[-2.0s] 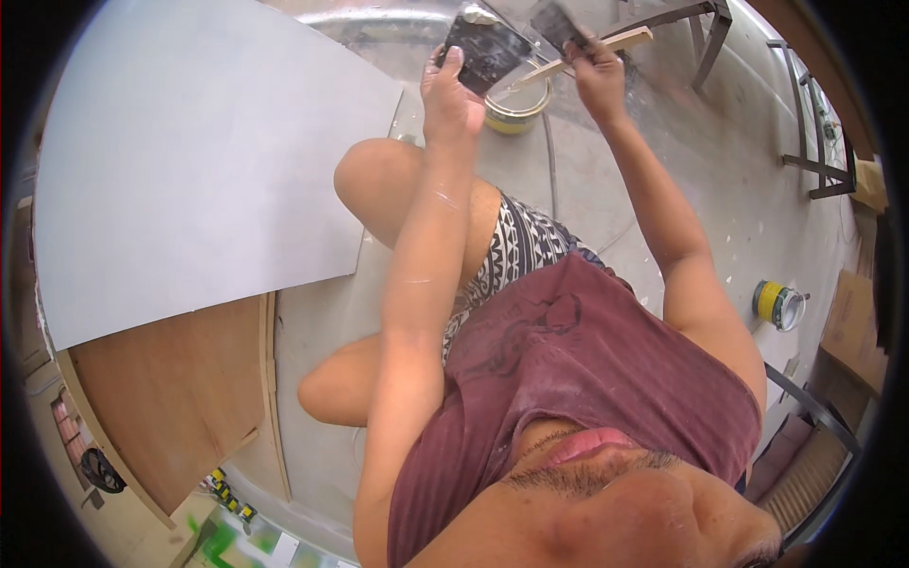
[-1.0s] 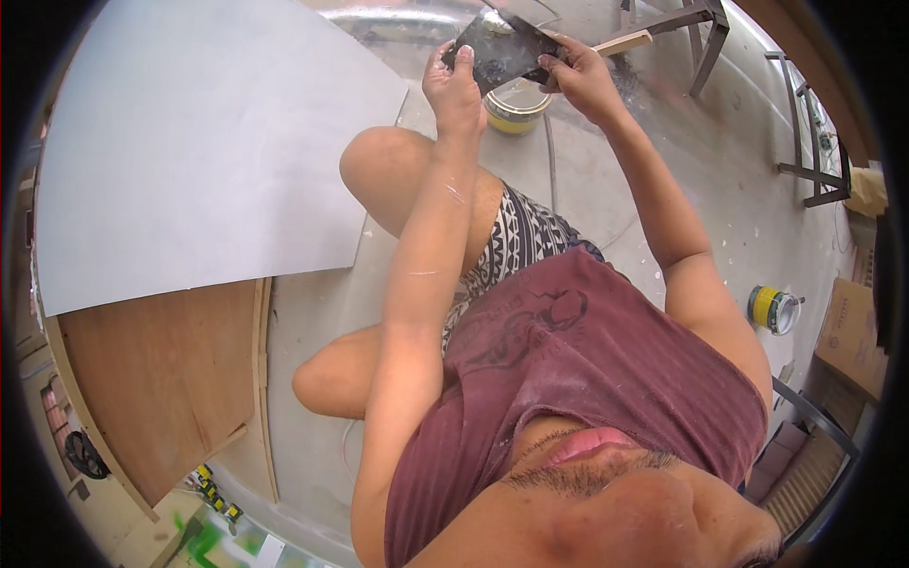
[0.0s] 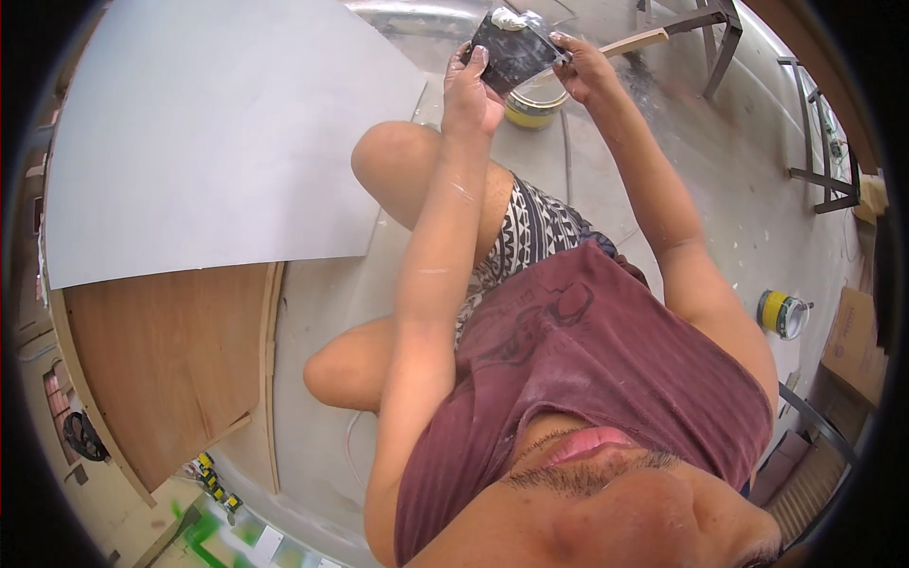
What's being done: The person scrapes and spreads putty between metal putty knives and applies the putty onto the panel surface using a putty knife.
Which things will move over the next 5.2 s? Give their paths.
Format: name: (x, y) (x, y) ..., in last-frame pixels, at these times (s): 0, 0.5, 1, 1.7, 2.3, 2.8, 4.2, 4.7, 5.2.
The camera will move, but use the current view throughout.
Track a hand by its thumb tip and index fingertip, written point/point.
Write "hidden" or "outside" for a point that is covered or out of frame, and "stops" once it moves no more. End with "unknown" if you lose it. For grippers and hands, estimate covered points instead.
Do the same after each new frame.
wide dark metal putty knife: (513, 48) (488, 50) (255, 158) (227, 275) (227, 309) (222, 323) (228, 317) (225, 315) (229, 323)
smaller grey metal putty knife: (548, 31) (532, 23) outside (240, 227) hidden hidden hidden hidden (225, 238)
left hand: (480, 49)/(480, 38) (462, 49)/(456, 40) (233, 182)/(224, 173) (222, 293)/(215, 271) (223, 341)/(215, 317) (222, 355)/(214, 337) (222, 350)/(218, 329) (221, 348)/(216, 328) (226, 354)/(219, 336)
right hand: (550, 31)/(553, 36) (536, 40)/(534, 20) outside (231, 226)/(224, 212) (138, 217)/(126, 213) (169, 232)/(151, 241) (185, 219)/(164, 214) (214, 151)/(201, 143) (236, 231)/(214, 232)

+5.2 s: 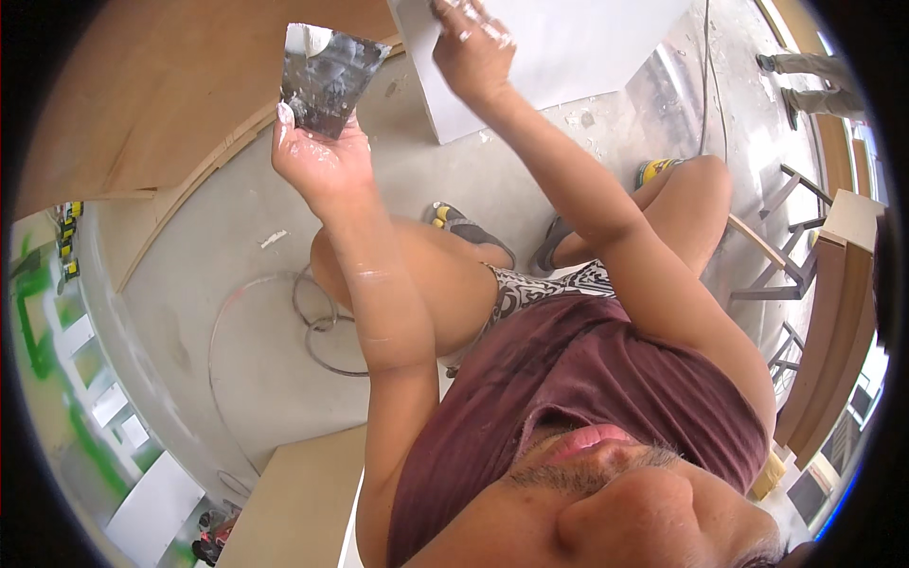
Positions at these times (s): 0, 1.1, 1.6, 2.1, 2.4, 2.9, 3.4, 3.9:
smaller grey metal putty knife: (438, 7) hidden hidden hidden outside outside outside hidden
right hand: (456, 18)/outside outside outside outside outside unknown

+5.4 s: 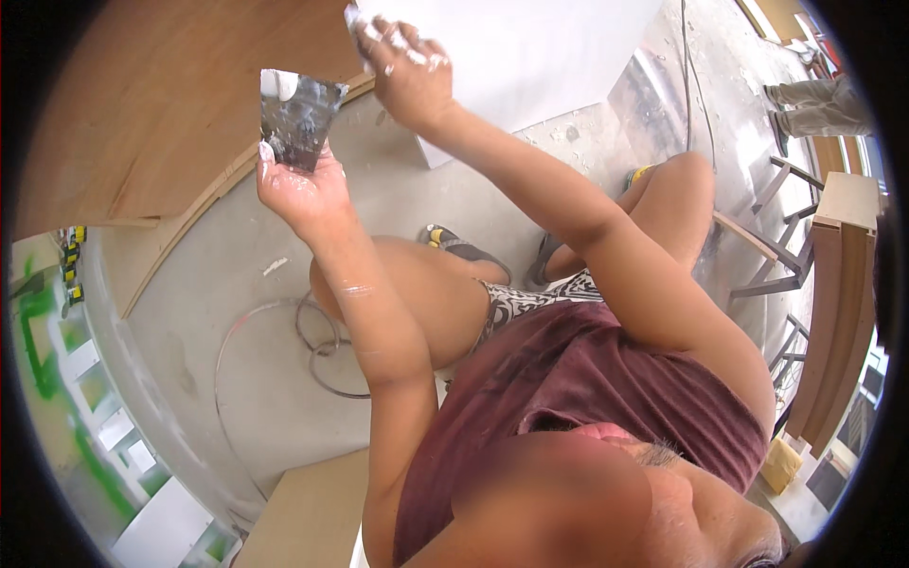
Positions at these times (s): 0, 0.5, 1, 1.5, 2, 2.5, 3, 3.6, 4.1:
wide dark metal putty knife: (297, 116) (297, 118) (295, 122) (302, 115) (299, 119) (298, 118) (312, 107) (398, 74) (391, 68)
smaller grey metal putty knife: (358, 28) (367, 55) (375, 78) (561, 32) (377, 83) (378, 53) (382, 15) (464, 74) (469, 57)
left hand: (258, 145)/(271, 118) (260, 144)/(272, 118) (255, 149)/(267, 120) (263, 140)/(277, 113) (262, 144)/(273, 116) (262, 142)/(276, 115) (276, 125)/(289, 102) (362, 84)/(363, 66) (363, 81)/(366, 53)
right hand: (384, 53)/(368, 23) outside (397, 102)/(379, 75) (572, 18)/(576, 0) (402, 109)/(384, 79) outside (423, 29)/(413, 3) (458, 56)/(441, 43) (471, 43)/(465, 32)

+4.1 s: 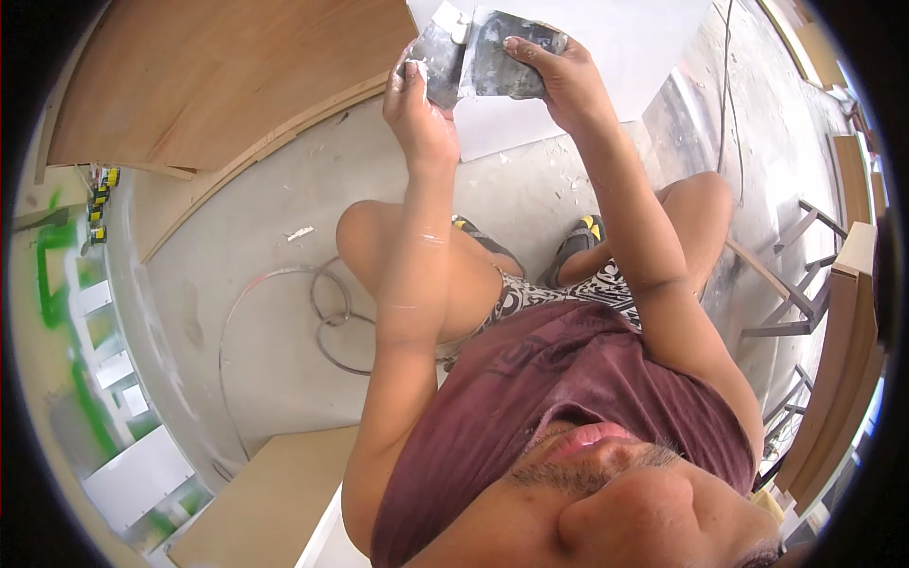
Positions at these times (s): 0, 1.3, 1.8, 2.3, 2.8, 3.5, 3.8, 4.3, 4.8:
wide dark metal putty knife: (439, 57) (357, 77) (359, 77) stops
smaller grey metal putty knife: (508, 55) outside hidden hidden hidden hidden hidden hidden hidden
left hand: (413, 64)/(418, 41) (318, 97)/(328, 79) (319, 95)/(331, 77) stops
right hand: (511, 43)/(508, 34) outside unknown

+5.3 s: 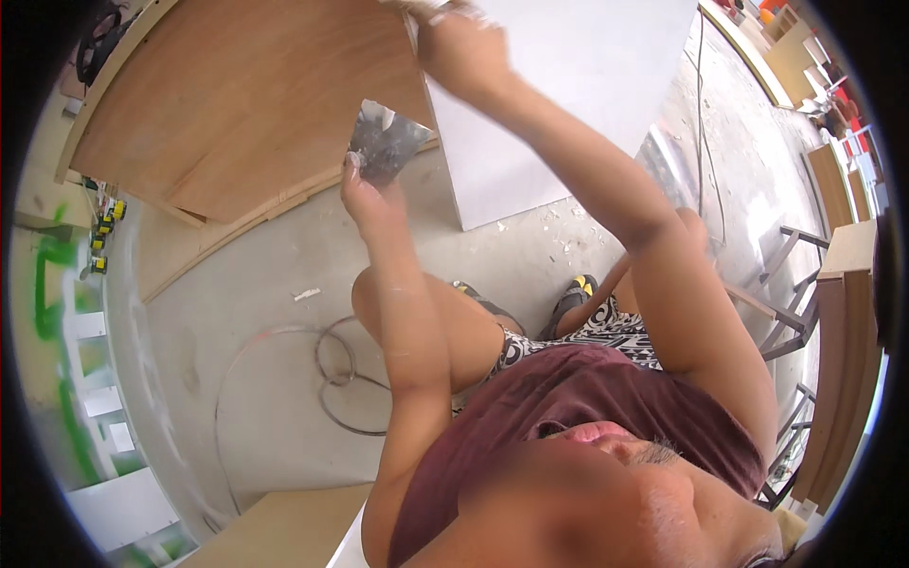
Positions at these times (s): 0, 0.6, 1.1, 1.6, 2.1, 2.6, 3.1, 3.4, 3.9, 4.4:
wide dark metal putty knife: (385, 141) (386, 141) (386, 141) (387, 138) (372, 145) (437, 122) (438, 122) (460, 143) (433, 130) (431, 134)
smaller grey metal putty knife: (415, 7) hidden hidden hidden (578, 33) (482, 101) (514, 114) (493, 115) hidden hidden
left hand: (348, 153)/(358, 138) (351, 152)/(361, 138) (350, 151)/(359, 136) (351, 148)/(359, 133) (336, 153)/(343, 138) (410, 132)/(412, 116) (402, 130)/(406, 114) (444, 133)/(446, 117) (394, 133)/(398, 117) (390, 137)/(398, 122)
right hand: (430, 23)/outside outside outside (455, 28)/(440, 6) (580, 19)/(573, 3) (487, 101)/(477, 83) (512, 97)/(507, 89) (498, 104)/(494, 94) outside outside

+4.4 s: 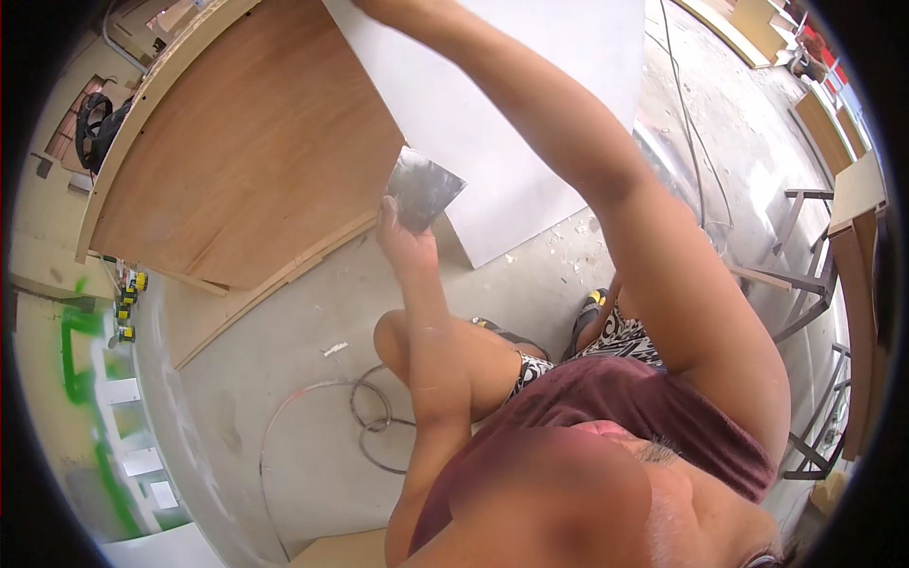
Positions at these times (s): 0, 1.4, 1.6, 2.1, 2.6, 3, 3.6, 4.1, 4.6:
wide dark metal putty knife: (420, 189) (415, 190) (412, 192) (410, 194) (400, 200) (398, 198) (391, 201) (393, 199) (386, 204)
smaller grey metal putty knife: hidden hidden hidden hidden hidden (303, 59) (370, 35) (421, 22) (435, 83)
left hand: (383, 198)/(389, 183) (377, 199)/(385, 183) (376, 201)/(385, 187) (373, 203)/(382, 189) (365, 211)/(373, 196) (363, 210)/(370, 195) (357, 213)/(367, 198) (359, 209)/(369, 194) (352, 217)/(360, 202)
right hand: outside outside outside outside outside (329, 47)/(316, 28) outside (453, 14)/(428, 3) outside

